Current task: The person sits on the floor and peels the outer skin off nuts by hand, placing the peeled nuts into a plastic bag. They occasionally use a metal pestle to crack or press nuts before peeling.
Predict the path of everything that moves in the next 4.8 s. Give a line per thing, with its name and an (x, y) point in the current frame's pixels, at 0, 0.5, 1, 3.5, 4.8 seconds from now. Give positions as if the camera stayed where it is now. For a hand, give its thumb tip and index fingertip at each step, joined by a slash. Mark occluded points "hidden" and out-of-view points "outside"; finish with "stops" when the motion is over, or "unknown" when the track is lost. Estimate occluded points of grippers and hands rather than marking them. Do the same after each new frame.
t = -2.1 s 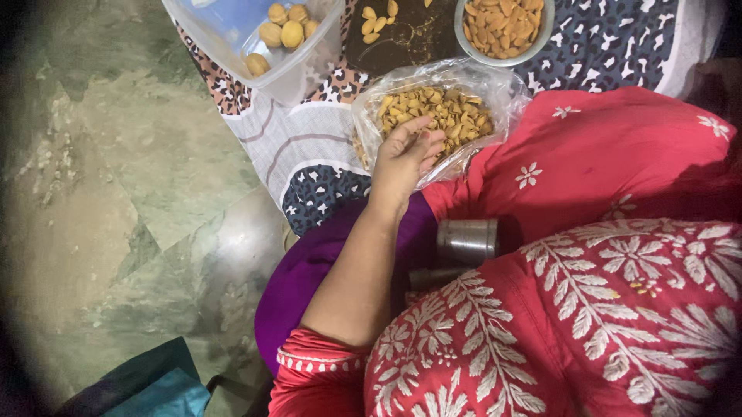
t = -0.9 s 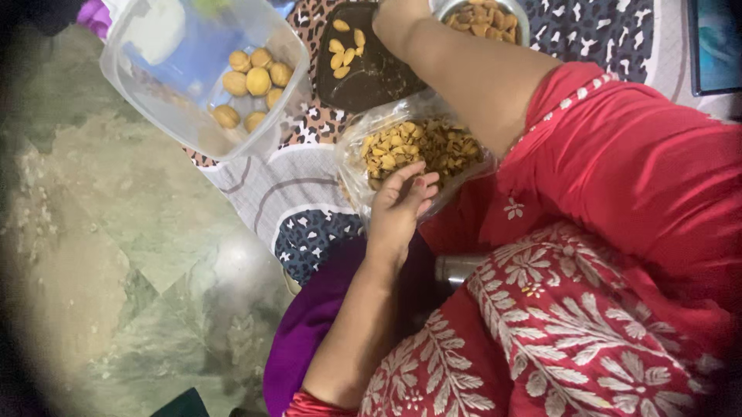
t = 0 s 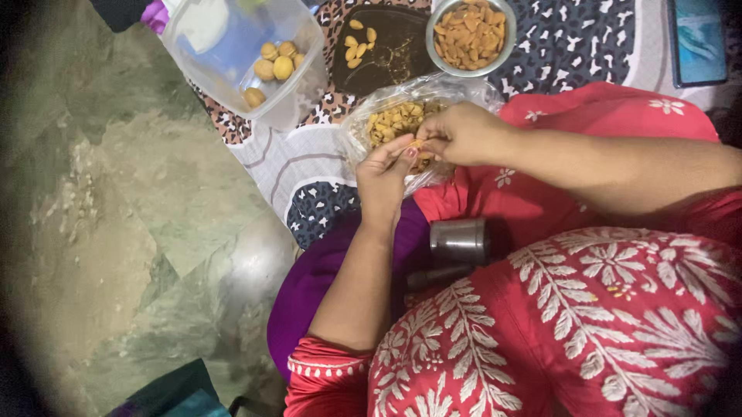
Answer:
almond in tan shell: (417, 144) (401, 139) (397, 142) hidden hidden
left hand: (413, 152)/(412, 135) (397, 150)/(393, 135) (391, 147)/(389, 140) (384, 146)/(380, 131) (398, 145)/(397, 129)
right hand: (425, 149)/(420, 143) (408, 143)/(399, 135) (402, 144)/(404, 138) (425, 28)/(435, 22) (407, 135)/(398, 134)

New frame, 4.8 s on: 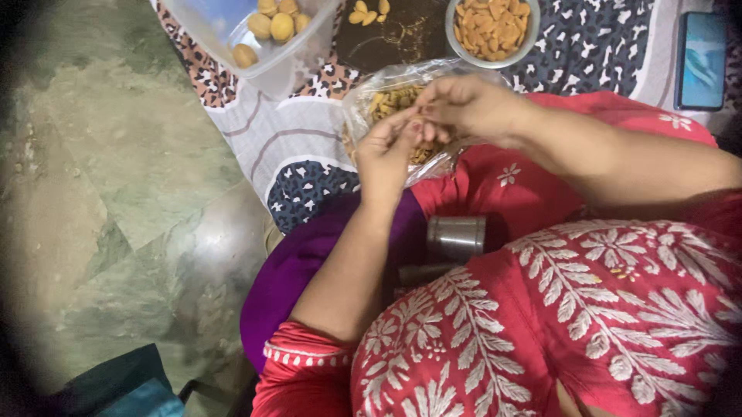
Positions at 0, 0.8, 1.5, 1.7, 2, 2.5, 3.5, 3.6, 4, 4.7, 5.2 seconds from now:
almond in tan shell: (422, 117) (408, 132) (407, 127) (404, 115) (407, 118) (409, 118) (397, 134) (398, 131) (407, 114) stops
left hand: (418, 122)/(419, 106) (402, 130)/(401, 128) (397, 123)/(400, 114) (401, 128)/(397, 108) (406, 126)/(401, 107) (408, 129)/(404, 112) (387, 127)/(393, 128) (389, 124)/(393, 127) (404, 128)/(397, 116) (396, 121)/(398, 106) (405, 122)/(397, 103)
right hand: (429, 113)/(418, 111) (420, 134)/(423, 124) (415, 130)/(415, 120) (415, 121)/(416, 116) (419, 124)/(421, 120) (418, 124)/(414, 119) (415, 139)/(412, 124) (411, 133)/(411, 123) (415, 119)/(412, 109) (413, 118)/(404, 113) (415, 113)/(400, 109)

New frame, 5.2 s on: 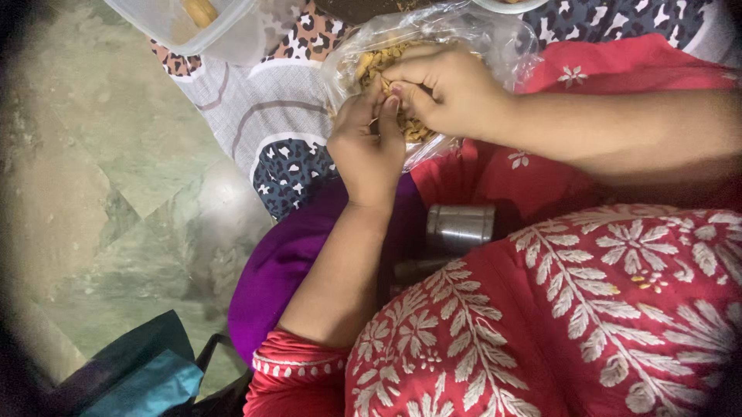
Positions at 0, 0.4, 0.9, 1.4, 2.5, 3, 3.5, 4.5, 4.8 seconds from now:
small steel mortar: (460, 226) (460, 226) (460, 226) (460, 226) (460, 226) (460, 226) (467, 232) (467, 226) (385, 188)
almond in tan shell: (386, 87) (386, 85) (384, 90) (379, 85) (385, 95) hidden hidden (445, 204) (389, 183)
left hand: (390, 100)/(380, 76) (394, 104)/(379, 77) (386, 104)/(380, 79) (385, 97)/(372, 71) (380, 100)/(380, 86) (360, 97)/(359, 84) (380, 101)/(379, 88) (477, 266)/(418, 179) (426, 179)/(348, 135)
right hand: (401, 89)/(383, 85) (396, 99)/(391, 86) (398, 86)/(383, 64) (396, 95)/(387, 83) (392, 108)/(404, 105) (391, 79)/(395, 67) (478, 258)/(451, 190) (475, 222)/(482, 197) (448, 216)/(452, 180)

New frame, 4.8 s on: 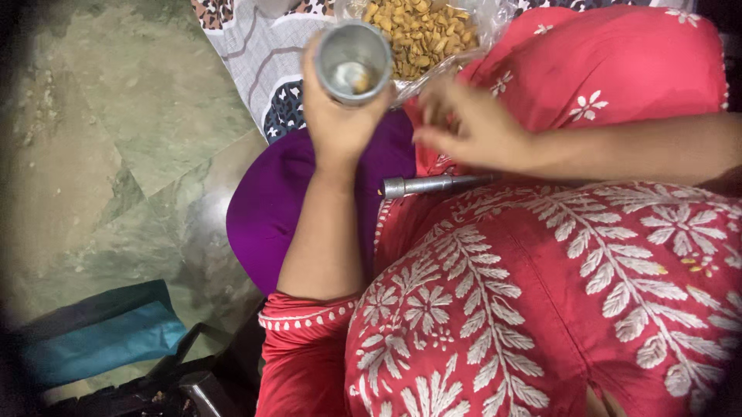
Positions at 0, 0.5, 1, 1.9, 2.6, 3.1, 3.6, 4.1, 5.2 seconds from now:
small steel mortar: (354, 65) (383, 95) (378, 77) (382, 85) (393, 88) (399, 90) (392, 91) (393, 91) (444, 94)
metal pestle: (435, 184) (427, 202) (576, 55) (535, 72) (430, 90) (448, 105) (525, 127) (535, 135) (435, 172)
almond in tan shell: (362, 82) (375, 99) (373, 86) (372, 92) hidden hidden (381, 97) (380, 96) hidden
left hand: (395, 82)/(327, 27) (416, 98)/(369, 53) (402, 79)/(357, 37) (402, 87)/(360, 43) (407, 89)/(381, 46) (409, 94)/(386, 54) (408, 92)/(372, 53) (412, 91)/(374, 51) (452, 117)/(439, 53)
right hand: (417, 140)/(422, 106) (437, 202)/(394, 194) (519, 122)/(527, 101) (542, 114)/(506, 62) (507, 66)/(409, 80) (472, 119)/(411, 102) (644, 149)/(508, 129) (533, 157)/(514, 100) (436, 32)/(435, 27)

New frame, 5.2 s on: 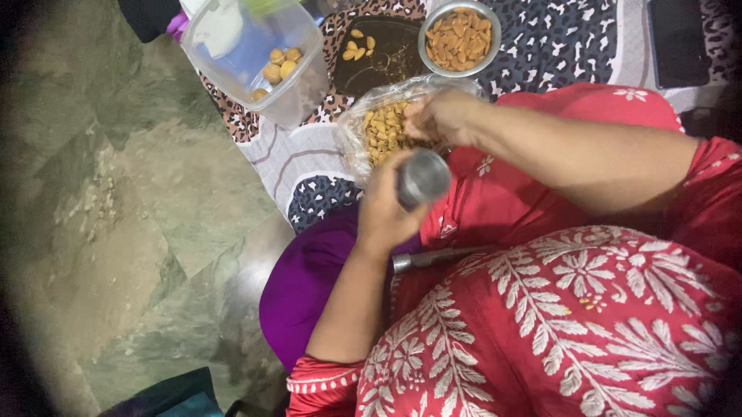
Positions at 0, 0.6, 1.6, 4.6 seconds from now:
small steel mortar: (422, 180) (439, 246) stops
almond in tan shell: hidden (391, 119) (372, 133) hidden
left hand: (431, 199)/(410, 152) (427, 188)/(427, 169) (370, 138)/(368, 129) (356, 138)/(353, 124)
right hand: (416, 116)/(415, 112) (393, 118)/(387, 118) (376, 138)/(367, 131) (352, 51)/(355, 45)

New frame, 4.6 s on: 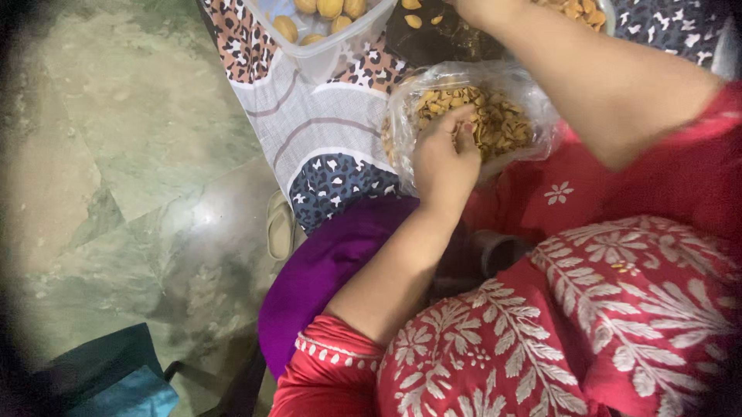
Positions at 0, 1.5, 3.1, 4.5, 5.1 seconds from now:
left hand: (466, 125)/(467, 108) (466, 128)/(466, 121) (460, 119)/(458, 110) (482, 120)/(478, 98) (475, 120)/(462, 98)
right hand: (451, 12)/(454, 6) (498, 134)/(483, 115) (493, 114)/(478, 92) unknown

